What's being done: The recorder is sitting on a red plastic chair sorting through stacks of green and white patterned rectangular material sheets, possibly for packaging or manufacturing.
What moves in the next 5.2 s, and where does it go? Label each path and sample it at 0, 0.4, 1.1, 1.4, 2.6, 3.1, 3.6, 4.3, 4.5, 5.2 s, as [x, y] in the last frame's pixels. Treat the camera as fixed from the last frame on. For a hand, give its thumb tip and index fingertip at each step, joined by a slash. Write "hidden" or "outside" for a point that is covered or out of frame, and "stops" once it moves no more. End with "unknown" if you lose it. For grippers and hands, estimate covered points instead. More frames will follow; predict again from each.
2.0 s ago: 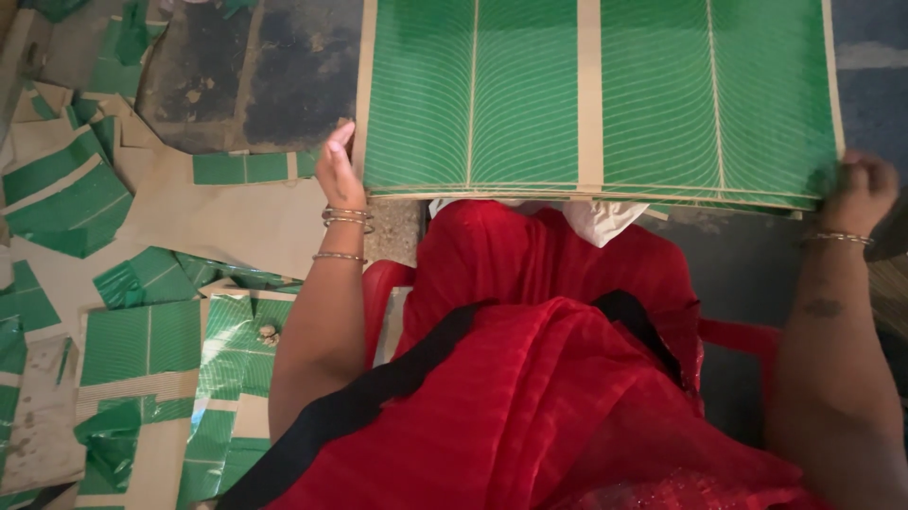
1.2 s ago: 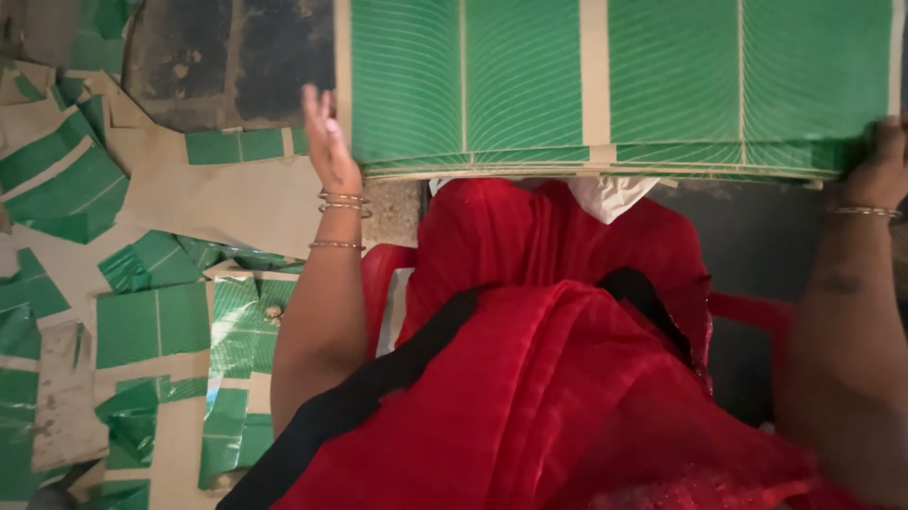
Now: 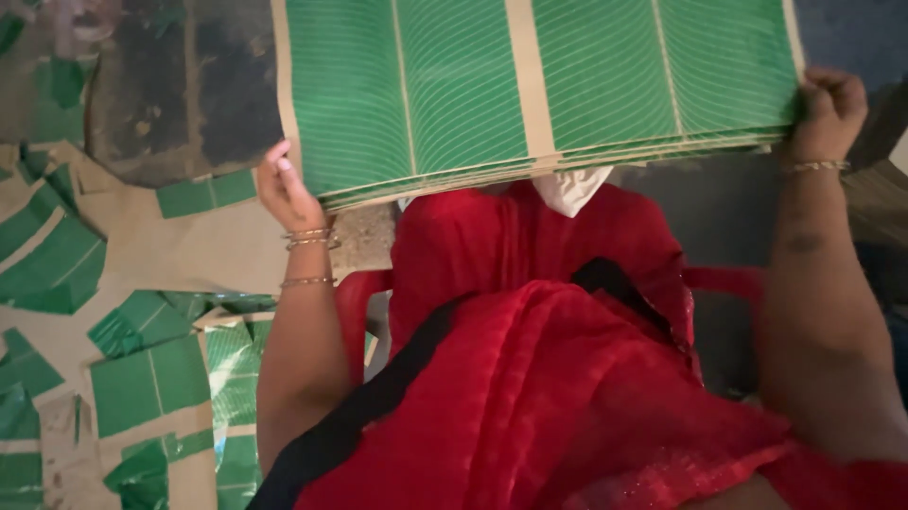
stack of green leaf-patterned sheets: [528, 74] [537, 68] [527, 53] [535, 54] [710, 72] [735, 31] [776, 107] outside outside hidden
thin stack of green leaf-patterned sheets: hidden hidden hidden hidden hidden hidden hidden [521, 132] [513, 156] [567, 112]
left hand: [282, 158]/[287, 145] [297, 162]/[293, 150] [265, 172]/[265, 137] [282, 172]/[299, 162] unknown
right hand: [811, 84]/[816, 70] [696, 113]/[709, 98] [669, 121]/[700, 97] [665, 129]/[698, 110] [657, 162]/[685, 95] [628, 182]/[653, 100] [656, 207]/[683, 129] [699, 227]/[741, 176] [618, 259]/[630, 185] [651, 220]/[647, 163]

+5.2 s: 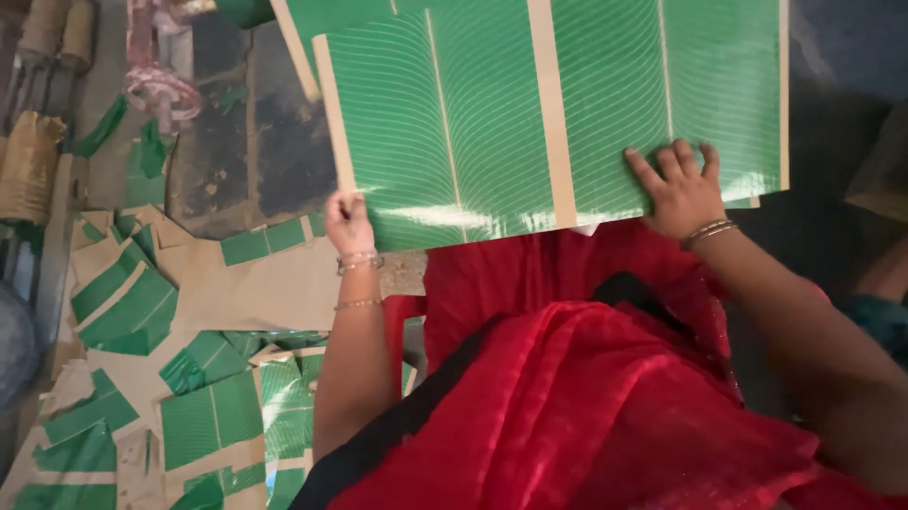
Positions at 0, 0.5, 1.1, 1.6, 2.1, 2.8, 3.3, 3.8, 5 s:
thin stack of green leaf-patterned sheets: [550, 113] [549, 130] [558, 121] [560, 150] [541, 216] [534, 154] [529, 168] [545, 185] [526, 131]
glossy green leaf-patterned sheet: [333, 17] [333, 17] outside outside [510, 56] hidden hidden hidden hidden
left hand: [359, 194]/[344, 189] [359, 201]/[336, 194] [322, 30]/[304, 37] outside [326, 185]/[307, 156] [319, 158]/[303, 136] unknown
right hand: [644, 207]/[630, 152] [658, 206]/[634, 157] [670, 199]/[638, 152] [677, 188]/[632, 159] [666, 190]/[650, 157] [641, 208]/[613, 176] [627, 226]/[607, 187] [634, 200]/[617, 162] [595, 204]/[596, 146]

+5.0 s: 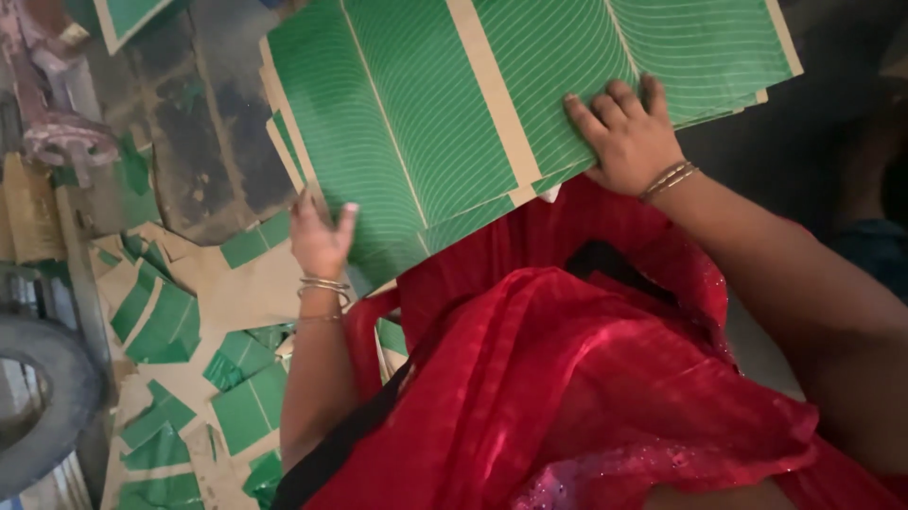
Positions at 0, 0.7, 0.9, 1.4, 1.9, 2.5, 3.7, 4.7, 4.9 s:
thin stack of green leaf-patterned sheets: [494, 92] [442, 97] [442, 90] [470, 91] [482, 78] [507, 104] [514, 97] [508, 118] [492, 80]
left hand: [353, 209]/[307, 187] [372, 246]/[320, 180] [373, 239]/[328, 183] [292, 191]/[326, 196] [297, 204]/[300, 208] [296, 203]/[313, 202] [327, 161]/[328, 155] [354, 236]/[364, 232] [325, 222]/[357, 206]
right hand: [580, 161]/[571, 98] [596, 136]/[589, 75] [600, 127]/[595, 69] outside/[779, 31] outside outside [537, 162]/[507, 103] [523, 168]/[478, 105] [518, 173]/[479, 102]

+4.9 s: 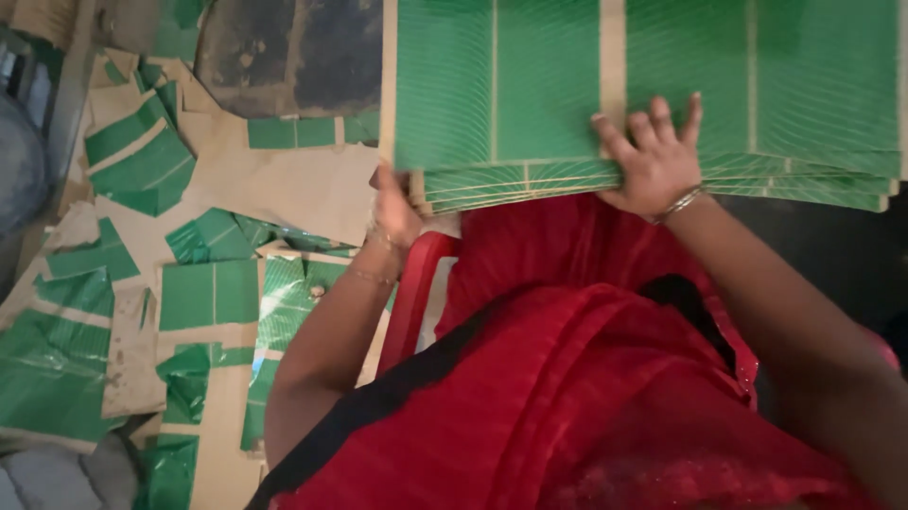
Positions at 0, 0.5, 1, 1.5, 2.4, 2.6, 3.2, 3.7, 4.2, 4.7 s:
thin stack of green leaf-patterned sheets: [613, 99] [599, 115] [591, 74] [610, 65] [612, 73] [602, 97] [626, 72] [695, 136] [613, 107] [590, 102]
left hand: [383, 160]/[416, 158] [381, 146]/[376, 153] [375, 153]/[356, 154] [395, 134]/[387, 134] [382, 145]/[383, 135] [359, 133]/[367, 131] [395, 139]/[381, 112] [366, 117]/[336, 114] [327, 152]/[313, 141] [313, 153]/[304, 132]
right hand: [596, 195]/[598, 114] [598, 183]/[612, 106] [635, 156]/[661, 88] [896, 136]/[887, 131] outside/[907, 137] [902, 136]/[890, 139] [890, 157]/outside outside outside [825, 120]/[828, 138]

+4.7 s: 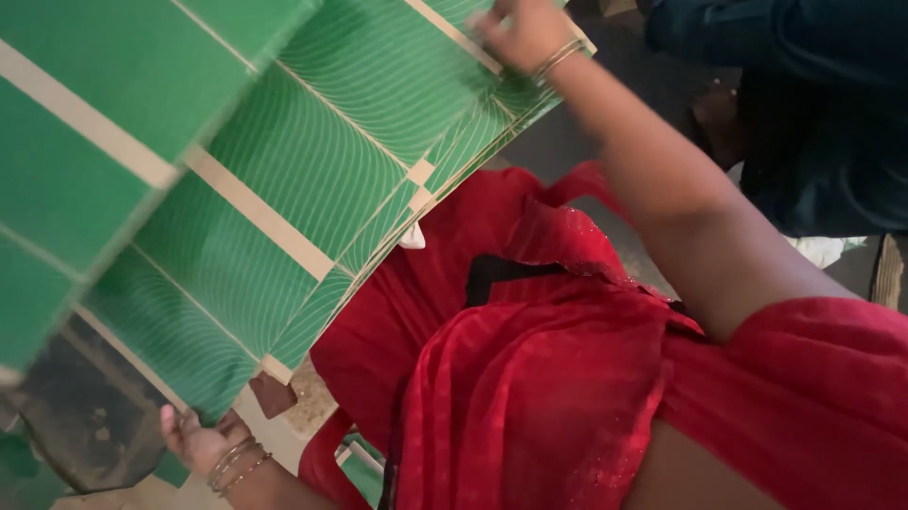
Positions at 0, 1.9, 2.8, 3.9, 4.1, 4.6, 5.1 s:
thin stack of green leaf-patterned sheets: [319, 177] [258, 234] [243, 208] [241, 205] [266, 224] [226, 207] [261, 250]
left hand: [186, 415]/[161, 411] [169, 452]/[168, 437] [164, 447]/[164, 433] unknown
right hand: [474, 21]/[497, 22] [440, 43]/[445, 48] [470, 36]/[471, 34] [457, 46]/[451, 39] [460, 42]/[455, 40] [455, 40]/[452, 50] [460, 36]/[454, 56]

